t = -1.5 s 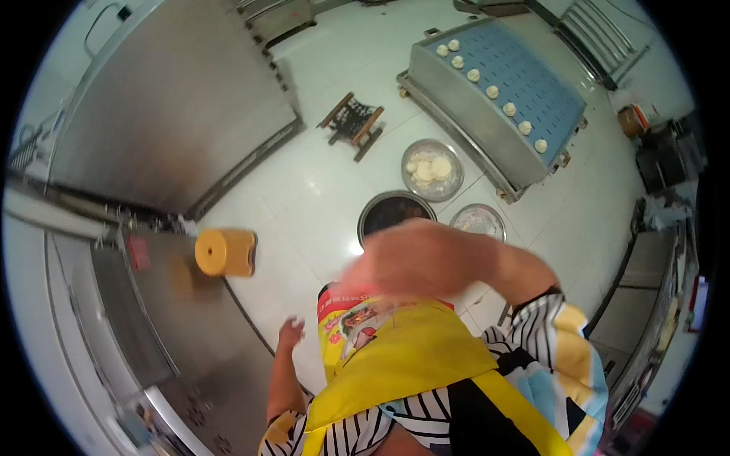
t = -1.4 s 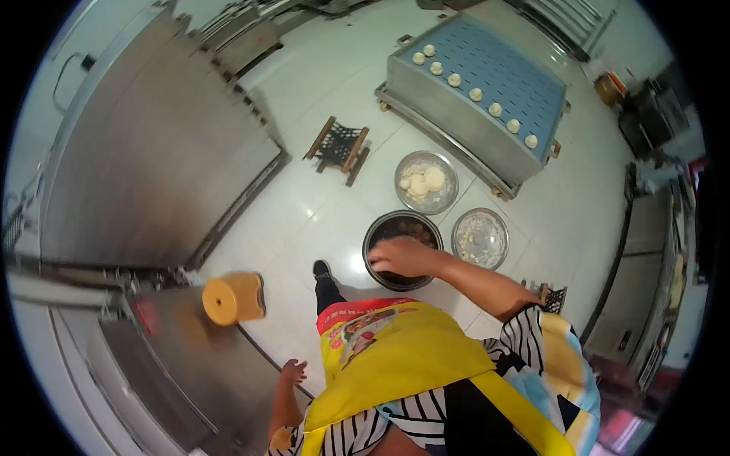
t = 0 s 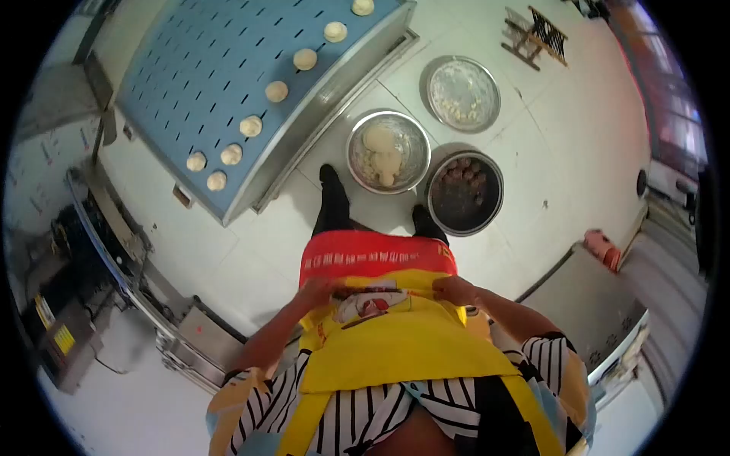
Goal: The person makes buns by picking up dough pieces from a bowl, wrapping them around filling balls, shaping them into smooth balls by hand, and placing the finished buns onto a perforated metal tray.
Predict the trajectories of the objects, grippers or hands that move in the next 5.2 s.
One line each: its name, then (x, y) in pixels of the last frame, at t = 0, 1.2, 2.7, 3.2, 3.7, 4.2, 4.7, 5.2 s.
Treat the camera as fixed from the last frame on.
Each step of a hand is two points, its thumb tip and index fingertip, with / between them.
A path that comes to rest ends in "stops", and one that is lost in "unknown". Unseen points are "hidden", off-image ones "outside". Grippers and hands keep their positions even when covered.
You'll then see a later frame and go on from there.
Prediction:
white filled dough bun: (387, 179) (387, 179) (397, 153) (402, 157) (391, 163) stops
left hand: (334, 295)/(342, 288) (385, 150)/(383, 150) (371, 180)/(384, 182) (378, 204)/(387, 200) (366, 201)/(379, 198) (364, 207)/(378, 204) stops
right hand: (431, 300)/(432, 298) (356, 259)/(359, 259) (369, 202)/(389, 186) (362, 218)/(372, 202) (360, 220)/(362, 208) stops

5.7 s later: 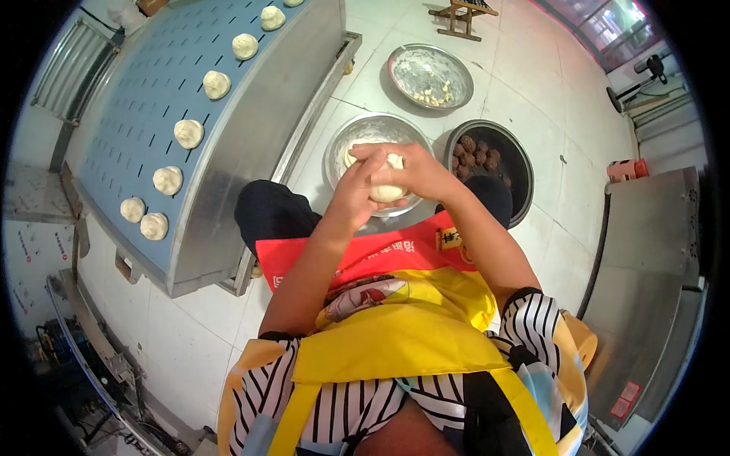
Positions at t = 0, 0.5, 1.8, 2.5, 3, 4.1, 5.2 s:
white filled dough bun: (388, 179) (386, 178) (370, 146) (374, 154) (392, 149) (378, 150) (373, 147)
left hand: (370, 149)/(389, 149) (361, 145)/(389, 149) (366, 158)/(367, 128) (351, 147)/(374, 140) (358, 126)/(396, 132) (340, 119)/(388, 133) (341, 120)/(379, 128)
right hand: (370, 171)/(362, 154) (370, 169)/(364, 156) (394, 139)/(403, 135) (406, 139)/(401, 121) (377, 173)/(384, 130) (358, 173)/(370, 133) (349, 162)/(357, 122)

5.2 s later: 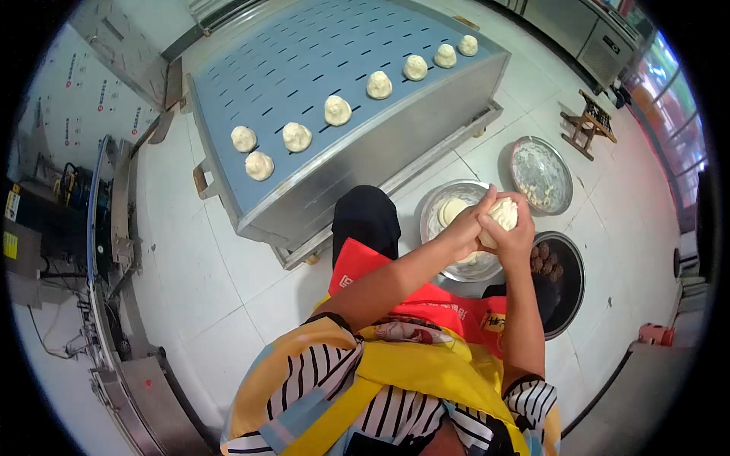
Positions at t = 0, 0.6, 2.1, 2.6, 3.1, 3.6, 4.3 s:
white filled dough bun: (500, 219) (438, 205) (380, 200) (345, 191) (330, 182) (272, 106) (268, 114)
left hand: (488, 184)/(508, 206) (412, 173)/(450, 184) (346, 174)/(390, 173) (313, 161)/(359, 159) (290, 155)/(333, 149) (228, 184)/(216, 180) (242, 191)/(231, 187)
right hand: (480, 221)/(497, 192) (419, 227)/(434, 184) (371, 225)/(369, 174) (352, 214)/(332, 166) (326, 196)/(298, 161) (280, 117)/(279, 93) (277, 120)/(267, 110)

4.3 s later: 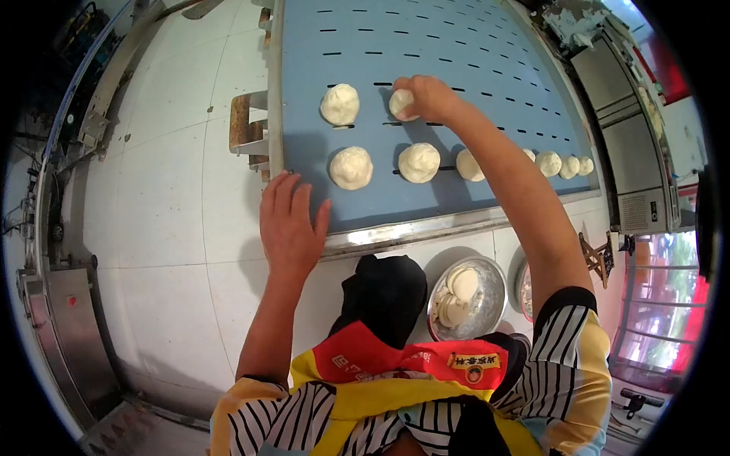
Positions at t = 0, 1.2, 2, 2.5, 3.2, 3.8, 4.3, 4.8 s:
white filled dough bun: (404, 104) (404, 106) (404, 125) stops
round white dough wrapper: (465, 283) (465, 283) (465, 283) (465, 283) (466, 279) (535, 313) (515, 314) (501, 317)
left hand: (322, 203)/(308, 188) (326, 206)/(314, 198) (327, 217)/(313, 225) (544, 267)/(545, 259) (524, 271)/(525, 262) (542, 288)/(545, 298) (530, 300)/(527, 305) (518, 301)/(514, 309)
right hand: (406, 117)/(398, 92) (396, 117)/(396, 90) (537, 276)/(544, 261) (472, 312)/(477, 308) (474, 281)/(478, 277) (553, 322)/(553, 319) (514, 357)/(517, 357) (495, 350)/(503, 350)

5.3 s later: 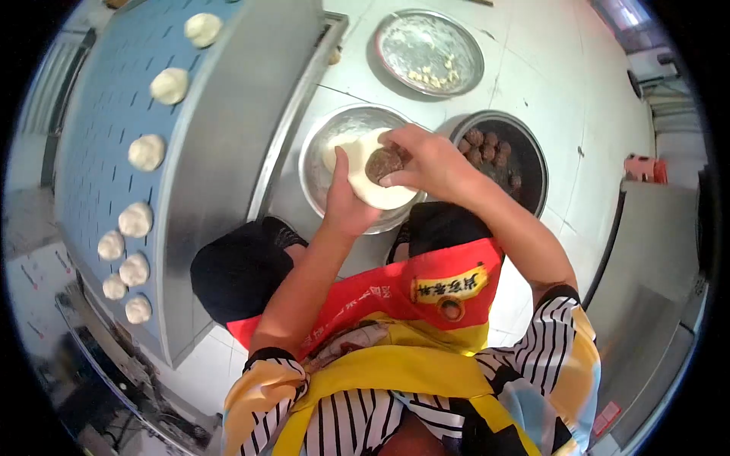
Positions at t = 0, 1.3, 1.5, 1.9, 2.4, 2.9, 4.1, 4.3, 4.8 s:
round white dough wrapper: (380, 173) (327, 245) (324, 246) (325, 245) (323, 246) (322, 248) (315, 245) stops
brown filling ball: (383, 165) (323, 238) (321, 241) (322, 239) (321, 243) (325, 245) (316, 246) stops
left hand: (333, 147)/(379, 137) (315, 243)/(315, 206) (314, 242)/(314, 210) (312, 235)/(312, 209) (315, 237)/(310, 211) (316, 242)/(316, 214) (310, 241)/(312, 218) (312, 231)/(313, 212) (308, 231)/(306, 210)
right hand: (396, 181)/(392, 145) (331, 212)/(337, 209) (330, 222)/(334, 214) (325, 224)/(328, 216) (324, 233)/(324, 229) (327, 235)/(328, 228) (321, 239)/(325, 232) stops

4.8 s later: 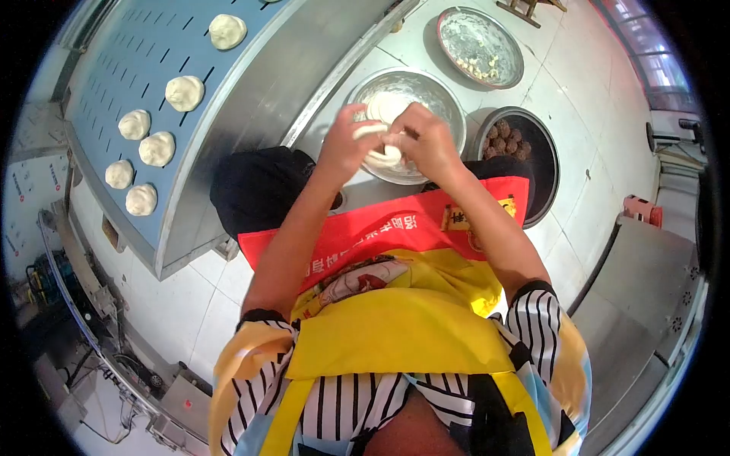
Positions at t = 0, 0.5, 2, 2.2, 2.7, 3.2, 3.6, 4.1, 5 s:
round white dough wrapper: (379, 145) (381, 137) (384, 134) (385, 150) (383, 155) (389, 145) (400, 149) (401, 148) (393, 153)
brown filling ball: (380, 144) (379, 133) (385, 129) hidden hidden hidden hidden hidden hidden
left hand: (377, 131)/(375, 117) (379, 130)/(377, 116) (348, 114)/(385, 109) (353, 124)/(384, 121) (375, 100)/(394, 127) (367, 109)/(396, 125) (382, 107)/(408, 124) (379, 103)/(408, 115) (376, 106)/(402, 118)
right hand: (386, 139)/(393, 133) (392, 140)/(398, 128) (390, 132)/(394, 127) (388, 146)/(390, 140) (381, 155)/(383, 136) (379, 161)/(391, 110) (384, 152)/(390, 128) (381, 145)/(386, 124) (376, 157)/(372, 129)

